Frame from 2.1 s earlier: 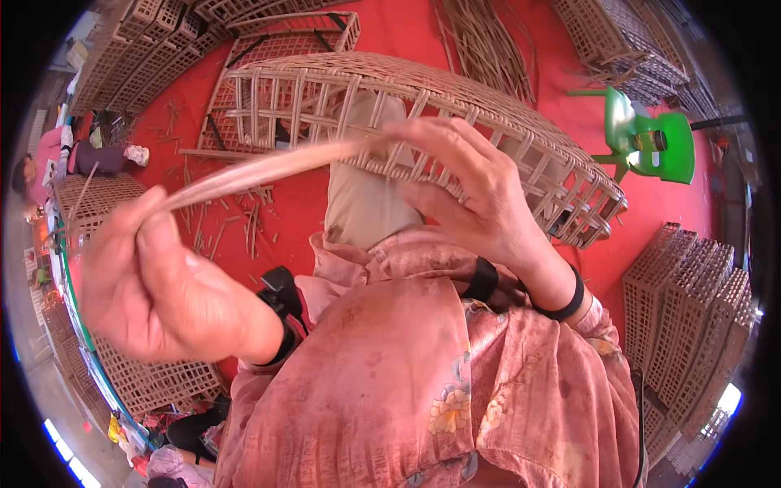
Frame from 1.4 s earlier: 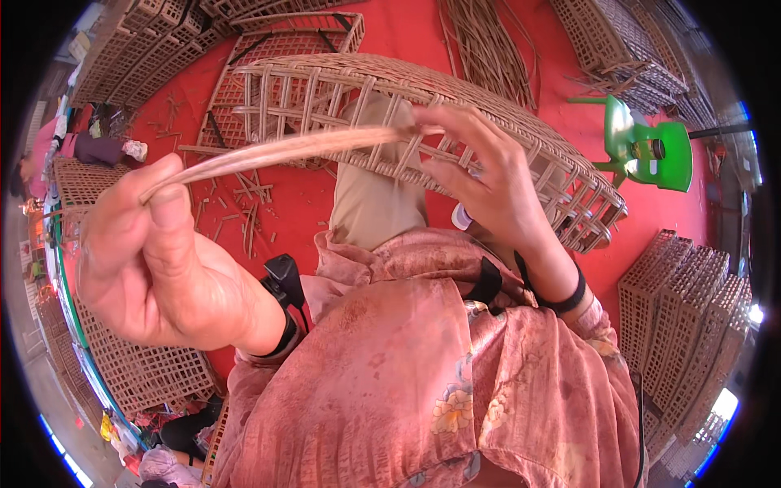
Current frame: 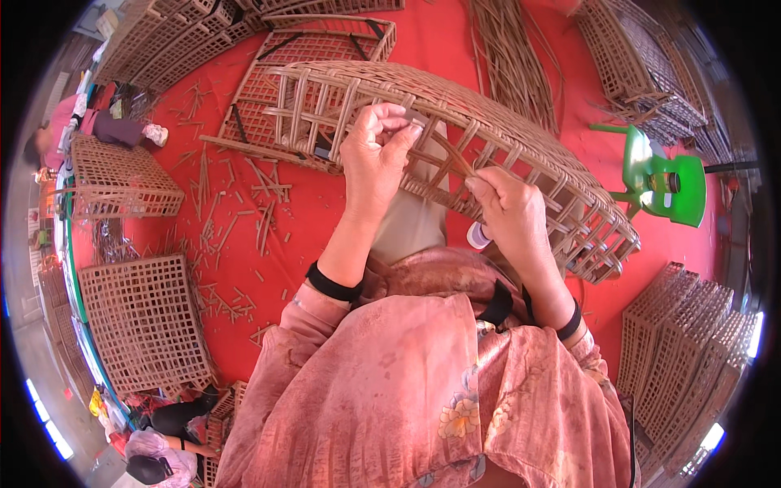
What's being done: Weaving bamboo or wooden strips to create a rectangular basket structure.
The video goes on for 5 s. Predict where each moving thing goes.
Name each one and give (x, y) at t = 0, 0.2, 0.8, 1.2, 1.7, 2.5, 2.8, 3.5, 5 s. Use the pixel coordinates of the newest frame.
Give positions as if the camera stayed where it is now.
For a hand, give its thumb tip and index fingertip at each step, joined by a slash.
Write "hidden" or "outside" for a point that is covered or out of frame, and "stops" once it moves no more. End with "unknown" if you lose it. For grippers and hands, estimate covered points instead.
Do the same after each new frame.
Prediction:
woven rectangular lattice basket: (464, 146) (461, 144) (452, 140) (442, 136) (432, 133) (430, 134) (429, 136) (422, 133) (434, 156)
long flat weaving strip: (449, 149) (427, 139) (408, 133) (389, 130) (379, 125) (375, 120) (378, 123) (354, 113) (338, 144)
left hand: (416, 129)/(402, 115) (390, 122)/(380, 115) (371, 124)/(362, 107) (339, 108)/(331, 102) (333, 114)/(330, 109) (342, 107)/(319, 95) (332, 105)/(318, 90) (313, 96)/(310, 93) (316, 143)/(300, 132)
right hand: (472, 180)/(478, 181) (459, 169)/(468, 168) (439, 151)/(452, 152) (440, 164)/(450, 154) (428, 151)/(432, 139) (428, 158)/(427, 144) (443, 169)/(434, 149) (444, 165)/(432, 142) (365, 163)/(374, 169)

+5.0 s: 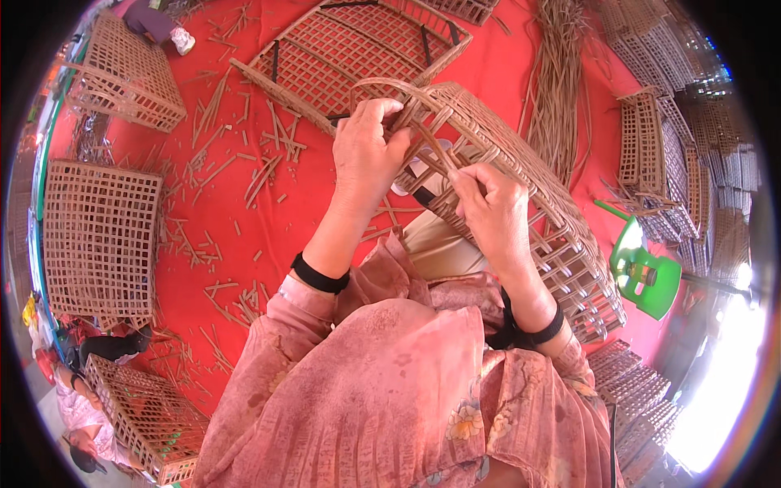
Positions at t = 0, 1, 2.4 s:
long flat weaving strip: (432, 142) (431, 134) (317, 94)
left hand: (403, 126)/(393, 108) (402, 113)/(405, 106) (245, 66)/(247, 64)
right hand: (456, 174)/(457, 182) (451, 159)/(449, 160) (387, 240)/(383, 228)

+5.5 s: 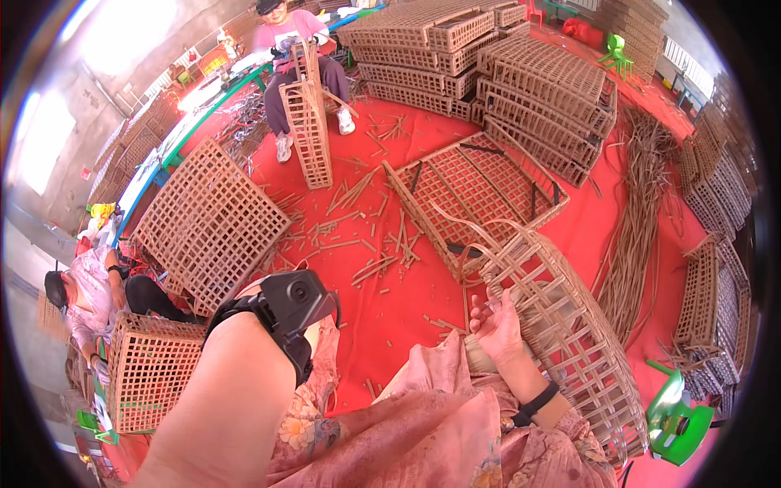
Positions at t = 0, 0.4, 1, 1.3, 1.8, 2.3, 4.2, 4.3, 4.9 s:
right hand: (507, 289)/(490, 293) (514, 289)/(492, 291) (506, 289)/(487, 292) (513, 289)/(488, 290) (511, 273)/(489, 275) (514, 273)/(490, 277) (509, 283)/(483, 286) stops

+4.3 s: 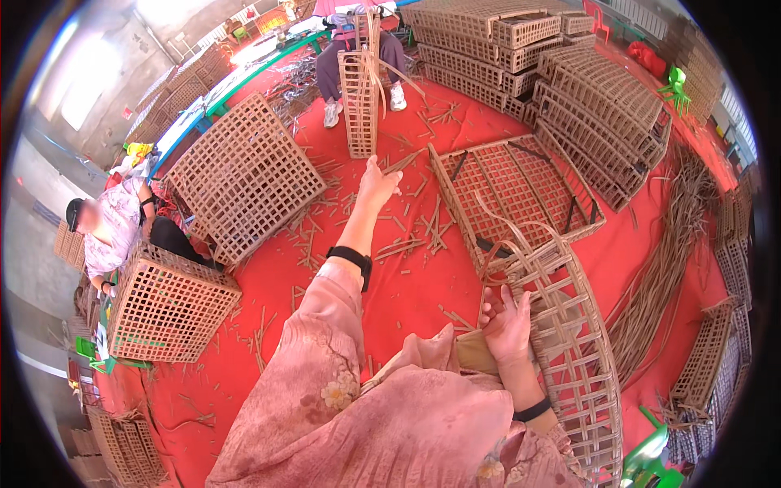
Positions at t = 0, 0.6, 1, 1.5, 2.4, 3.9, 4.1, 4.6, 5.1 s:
left hand: (399, 176)/(371, 158) (473, 199)/(464, 181) (520, 298)/(521, 275) (527, 315)/(530, 285) (528, 314)/(532, 284) (518, 313)/(521, 285) (519, 312)/(523, 283) (519, 314)/(523, 285) (393, 6)/outside
right hand: (529, 290)/(503, 288) (524, 292)/(505, 286) (527, 294)/(505, 284) (533, 307)/(515, 287) (531, 304)/(512, 287) (535, 298)/(515, 282) (536, 298)/(516, 283) (529, 295)/(508, 280) (524, 283)/(502, 278)

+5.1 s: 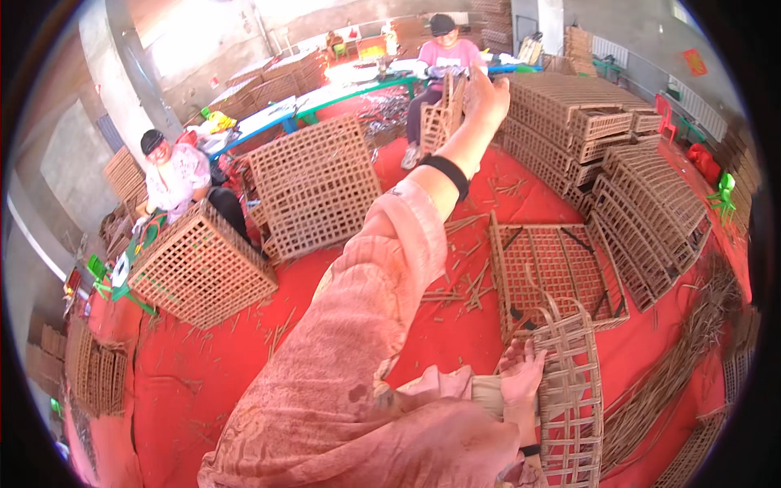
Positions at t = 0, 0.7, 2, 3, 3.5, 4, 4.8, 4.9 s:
left hand: (503, 85)/(471, 64) (492, 333)/(489, 339) (487, 370)/(496, 354) (489, 374)/(499, 356) (485, 373)/(496, 353) (485, 374)/(496, 358) (487, 359)/(493, 360) (489, 359)/(492, 365)
right hand: (545, 348)/(527, 340) (546, 348)/(526, 339) (541, 350)/(520, 340) (542, 351)/(524, 341) (542, 350)/(523, 340) (539, 354)/(520, 342) (523, 350)/(513, 339) (525, 350)/(516, 339)

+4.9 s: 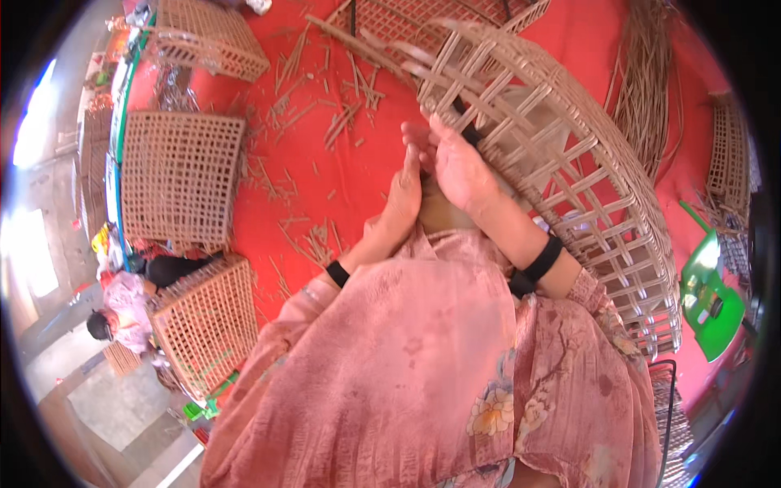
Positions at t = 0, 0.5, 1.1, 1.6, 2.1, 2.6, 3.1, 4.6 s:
woven rectangular lattice basket: (567, 165) (567, 165) (567, 165) (624, 164) (685, 133) (654, 132) (624, 144) (612, 127)
long flat weaving strip: (408, 79) (408, 79) (408, 79) (408, 79) (408, 79) (472, 30) (468, 63) (484, 81)
left hand: (411, 158)/(428, 155) (411, 145)/(427, 148) (423, 85)/(426, 66) (494, 80)/(473, 28) (582, 55)/(562, 5) (499, 71)/(484, 72) (527, 60)/(510, 64) (525, 58)/(516, 70)
right hand: (436, 120)/(418, 115) (444, 113)/(429, 116) (450, 110)/(428, 107) (507, 108)/(476, 101) (649, 144)/(628, 126) (557, 114)/(566, 100) (529, 188)/(537, 171) (515, 144)/(517, 115)

